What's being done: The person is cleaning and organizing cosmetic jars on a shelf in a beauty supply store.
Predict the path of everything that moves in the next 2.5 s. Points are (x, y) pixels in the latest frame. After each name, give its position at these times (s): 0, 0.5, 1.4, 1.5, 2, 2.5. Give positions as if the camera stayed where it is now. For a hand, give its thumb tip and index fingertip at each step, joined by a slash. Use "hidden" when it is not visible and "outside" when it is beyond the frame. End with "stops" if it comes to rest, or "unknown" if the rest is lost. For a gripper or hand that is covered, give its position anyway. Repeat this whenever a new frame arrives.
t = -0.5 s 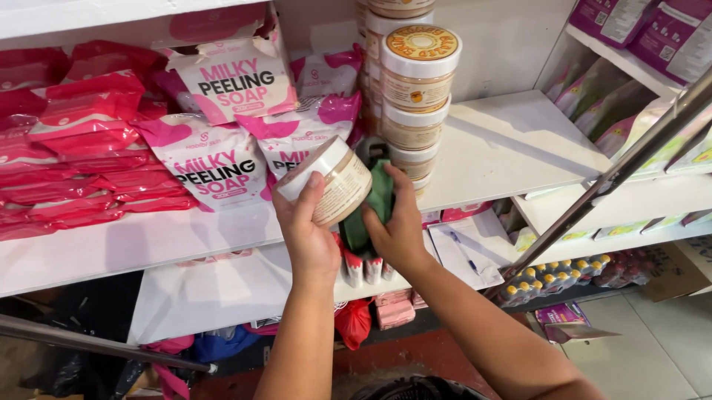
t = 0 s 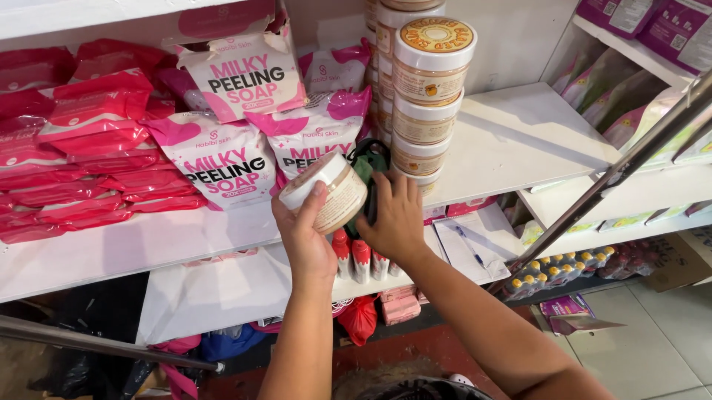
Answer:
cosmetic jar with white and orange lid: (325, 193) (337, 186) (408, 179) (415, 185) (473, 231) (503, 159)
green cleaning cloth with black trim: (368, 183) (380, 165) (390, 171) stops
left hand: (316, 188)/(299, 176) (337, 186)/(307, 172) (436, 208)/(371, 152) (437, 217)/(381, 151) (439, 238)/(482, 161) (507, 216)/(460, 141)
right hand: (361, 215)/(377, 171) (373, 217)/(379, 192) (416, 211)/(412, 189) (438, 200)/(429, 188) (529, 257)/(441, 174) (472, 198)/(522, 142)

